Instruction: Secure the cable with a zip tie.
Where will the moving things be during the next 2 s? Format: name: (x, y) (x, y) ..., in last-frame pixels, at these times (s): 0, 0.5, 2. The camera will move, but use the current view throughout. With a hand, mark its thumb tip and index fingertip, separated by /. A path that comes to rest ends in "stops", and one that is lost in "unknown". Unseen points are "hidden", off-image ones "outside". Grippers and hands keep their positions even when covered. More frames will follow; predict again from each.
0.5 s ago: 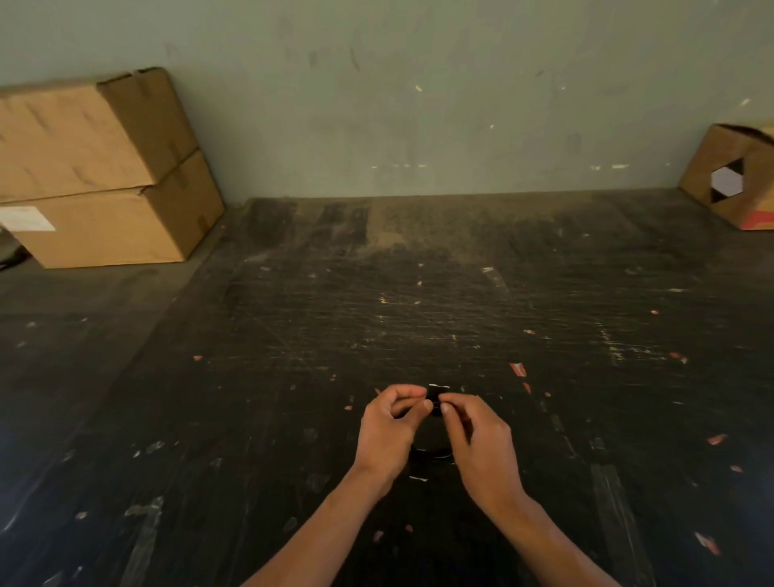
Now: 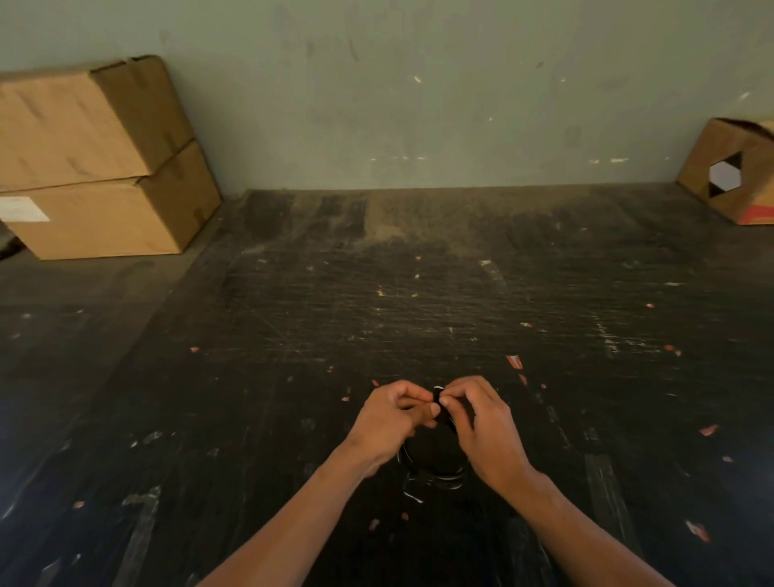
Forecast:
coiled black cable: (433, 443) (429, 441) (432, 405)
left hand: (437, 408)/(434, 397) (436, 403)/(421, 383) (397, 400)/(390, 381)
right hand: (446, 401)/(440, 396) (444, 396)/(438, 402) (460, 418)/(462, 381)

